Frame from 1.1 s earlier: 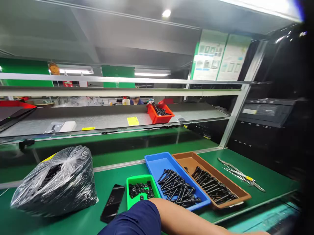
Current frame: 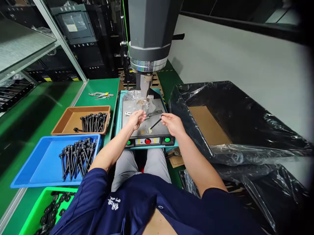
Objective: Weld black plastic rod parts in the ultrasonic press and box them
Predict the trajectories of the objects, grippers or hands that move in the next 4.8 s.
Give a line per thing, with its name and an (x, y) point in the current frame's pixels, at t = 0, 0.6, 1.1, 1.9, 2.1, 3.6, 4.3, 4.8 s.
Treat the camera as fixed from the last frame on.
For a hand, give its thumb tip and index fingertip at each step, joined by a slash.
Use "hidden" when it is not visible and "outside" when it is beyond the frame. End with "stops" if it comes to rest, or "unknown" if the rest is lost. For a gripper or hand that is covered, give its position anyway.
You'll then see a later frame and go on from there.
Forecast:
black plastic rod with knob head: (156, 123) (144, 107) (143, 107) (144, 109) stops
left hand: (144, 109)/(142, 111) (139, 100)/(139, 100) (138, 100)/(138, 100) (134, 119)/(134, 122) (131, 135)/(132, 139) (143, 110)/(143, 113) (144, 109)/(143, 110) (139, 106)/(139, 108)
right hand: (160, 117)/(161, 115) (144, 100)/(145, 99) (142, 100)/(143, 102) (170, 132)/(171, 129) unknown

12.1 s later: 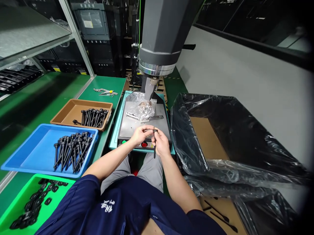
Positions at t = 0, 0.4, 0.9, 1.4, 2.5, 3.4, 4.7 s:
black plastic rod with knob head: (155, 143) (149, 132) (149, 113) (144, 110) stops
clear plastic film sheet: (142, 106) (140, 104) (138, 101) (138, 101) (142, 104) stops
left hand: (153, 131)/(151, 129) (145, 111)/(141, 112) (146, 103)/(143, 104) (143, 101)/(140, 102) (139, 110)/(138, 113) (128, 138)/(127, 146) (143, 110)/(142, 111)
right hand: (155, 131)/(154, 128) (149, 125)/(151, 123) (147, 104)/(148, 102) (146, 101)/(147, 101) unknown

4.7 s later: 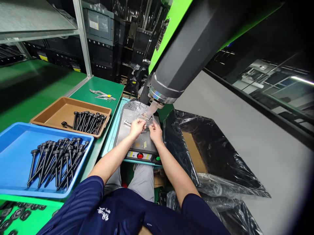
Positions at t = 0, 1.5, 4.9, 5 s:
black plastic rod with knob head: (148, 123) (165, 144) hidden hidden
left hand: (146, 122)/(145, 123) (157, 149)/(155, 150) (154, 166)/(155, 168) (154, 168)/(153, 169)
right hand: (150, 126)/(151, 121) (175, 144)/(170, 135) unknown

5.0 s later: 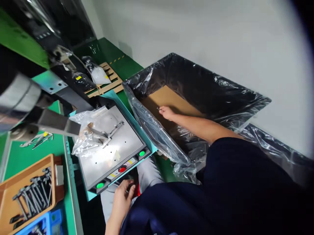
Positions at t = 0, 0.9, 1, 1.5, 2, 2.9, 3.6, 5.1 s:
black plastic rod with knob head: hidden (110, 189) (110, 188) (94, 233) (108, 232) outside (92, 232) (91, 149)
clear plastic film sheet: (88, 134) (88, 134) (88, 134) (88, 134) (88, 134) (88, 134) (88, 134) (79, 136)
left hand: (134, 186)/(136, 185) (115, 199)/(117, 197) (114, 195)/(118, 195) outside outside outside outside/(84, 225) (73, 153)/(74, 155)

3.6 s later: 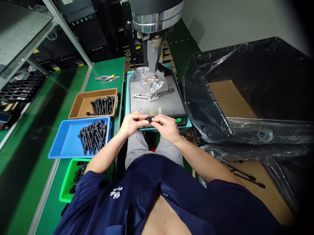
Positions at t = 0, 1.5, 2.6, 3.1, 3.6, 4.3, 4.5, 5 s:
black plastic rod with knob head: (153, 121) (154, 87) (153, 87) (150, 89) (150, 89) (150, 91) (153, 90) (157, 97)
left hand: (150, 123)/(149, 117) (149, 80)/(148, 82) (152, 84)/(151, 86) (140, 110)/(141, 115) (145, 121)/(143, 127) (149, 94)/(148, 100) (152, 87)/(151, 93) (152, 88)/(152, 91)
right hand: (151, 122)/(150, 123) (154, 85)/(155, 80) (158, 82)/(158, 80) (179, 115)/(182, 108) (177, 120)/(182, 112) (182, 115)/(187, 108) (174, 111)/(176, 105) (158, 103)/(157, 99)

